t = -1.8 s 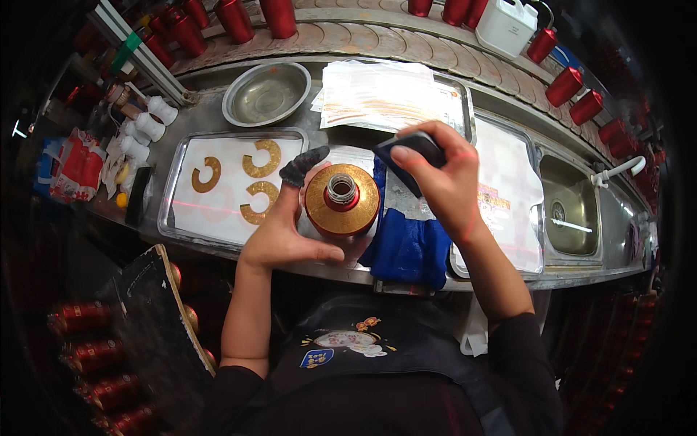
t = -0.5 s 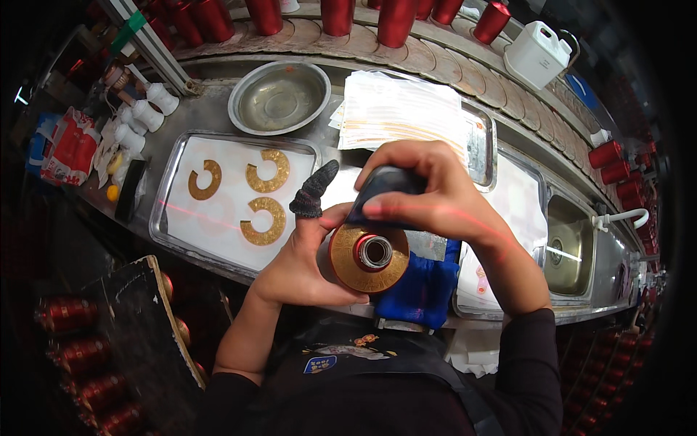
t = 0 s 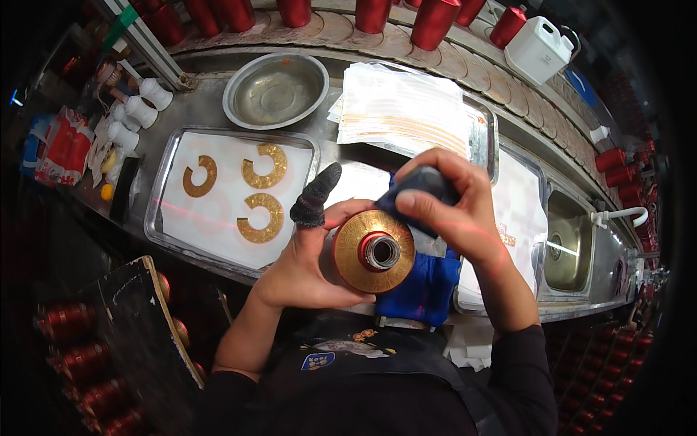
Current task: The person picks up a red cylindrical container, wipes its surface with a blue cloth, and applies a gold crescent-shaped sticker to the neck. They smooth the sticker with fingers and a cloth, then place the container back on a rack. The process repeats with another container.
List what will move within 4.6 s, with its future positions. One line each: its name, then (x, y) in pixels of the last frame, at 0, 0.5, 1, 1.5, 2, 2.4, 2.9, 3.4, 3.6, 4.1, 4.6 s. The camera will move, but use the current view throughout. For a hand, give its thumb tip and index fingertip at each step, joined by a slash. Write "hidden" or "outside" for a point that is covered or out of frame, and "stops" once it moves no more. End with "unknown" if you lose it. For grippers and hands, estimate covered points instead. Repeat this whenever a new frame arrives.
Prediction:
red bottle with gold shoulder: (367, 253) (383, 239) (394, 227) (395, 228) (384, 235) (378, 236) (420, 238) (429, 265) (433, 249) (430, 256) (430, 256)
dark blue flat squeegee: (416, 195) (453, 240) (398, 287) (415, 289) (442, 187) (418, 151) (458, 303) (459, 318) (452, 305) (484, 299) (483, 294)
left hand: (370, 299)/(372, 207) (400, 279)/(369, 206) (397, 260)/(377, 192) (410, 260)/(372, 211) (387, 278)/(373, 200) (388, 284)/(367, 198) (454, 239)/(398, 177) (465, 251)/(413, 213) (461, 257)/(410, 209) (342, 110)/(311, 102) (318, 107)/(302, 101)
right hand: (401, 202)/(402, 181) (432, 245)/(431, 233) (396, 299)/(376, 298) (408, 297)/(396, 291) (431, 187)/(431, 173) (402, 160)/(409, 147) (426, 319)/(451, 265) (426, 325)/(461, 279) (428, 311)/(458, 266) (465, 300)/(478, 255) (462, 291)/(475, 249)

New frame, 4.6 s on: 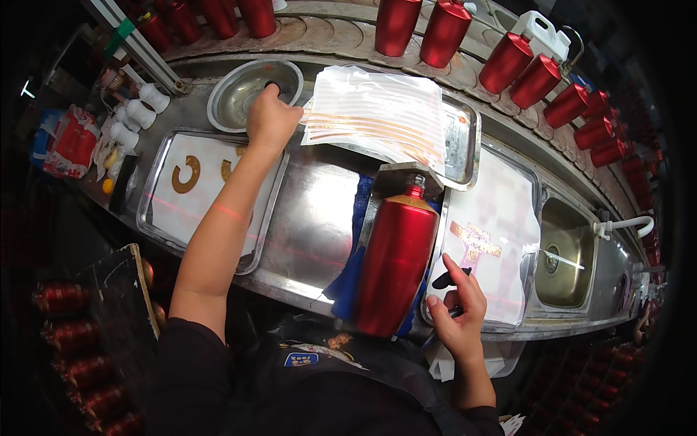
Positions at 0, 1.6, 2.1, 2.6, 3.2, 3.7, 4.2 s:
red bottle with gold shoulder: (396, 262) (400, 247) (397, 253) stops
dark blue flat squeegee: (453, 306) hidden (429, 362) (421, 368) (421, 365) stops
left hand: (297, 110)/(282, 104) (367, 308)/(362, 255) (361, 317)/(350, 247) (370, 313)/(359, 256) (368, 316)/(356, 250) (361, 308)/(351, 246) (369, 313)/(351, 248)
right hand: (431, 301)/(446, 256) (407, 320)/(413, 322) (421, 323)/(423, 325) (416, 328)/(418, 330) (415, 326)/(417, 329) (413, 326)/(416, 329) (410, 324)/(413, 329)

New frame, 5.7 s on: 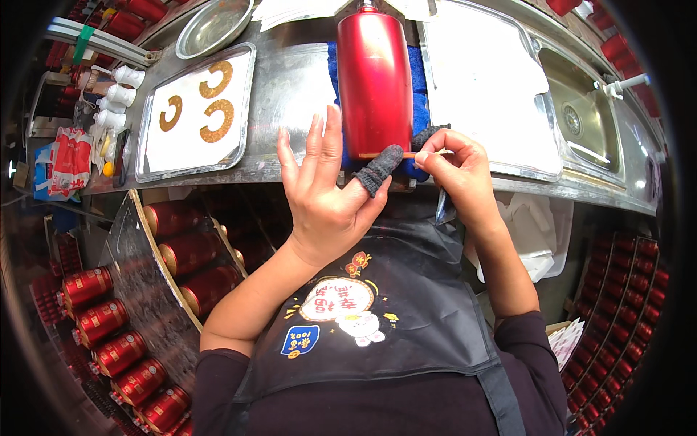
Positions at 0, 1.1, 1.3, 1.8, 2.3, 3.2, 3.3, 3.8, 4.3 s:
dark blue flat squeegee: (442, 206) (449, 210) (448, 207) (444, 212) (459, 216) (449, 213) (453, 214) (451, 209) (443, 213)
left hand: (377, 184)/(379, 164) (367, 182)/(365, 156) (368, 180)/(383, 157) (378, 171)/(353, 120) (366, 188)/(355, 160) (370, 177)/(353, 136) (366, 183)/(350, 149) (376, 174)/(388, 153) (372, 176)/(353, 137)
right hand: (419, 156)/(423, 160) (420, 158)/(425, 161) (420, 156)/(425, 161) (415, 162)/(420, 165) (429, 164)/(435, 167) (419, 161)/(424, 166) (422, 162)/(427, 166) (422, 158)/(425, 161) (415, 162)/(418, 165)

